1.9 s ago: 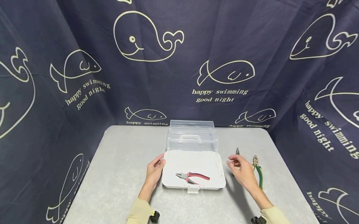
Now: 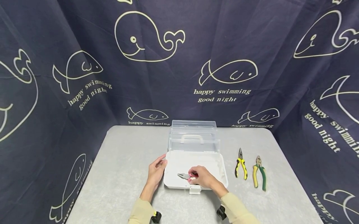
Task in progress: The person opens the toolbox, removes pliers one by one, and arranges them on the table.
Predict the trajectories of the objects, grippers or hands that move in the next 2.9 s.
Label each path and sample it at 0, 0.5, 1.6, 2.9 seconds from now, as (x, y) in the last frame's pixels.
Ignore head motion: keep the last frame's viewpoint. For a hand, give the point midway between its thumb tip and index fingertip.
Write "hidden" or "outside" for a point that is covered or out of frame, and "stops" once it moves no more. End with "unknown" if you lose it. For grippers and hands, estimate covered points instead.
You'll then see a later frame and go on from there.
red and black pliers: (192, 177) (192, 178) (212, 165) (262, 168)
right hand: (193, 180) (193, 183) (212, 162) (265, 163)

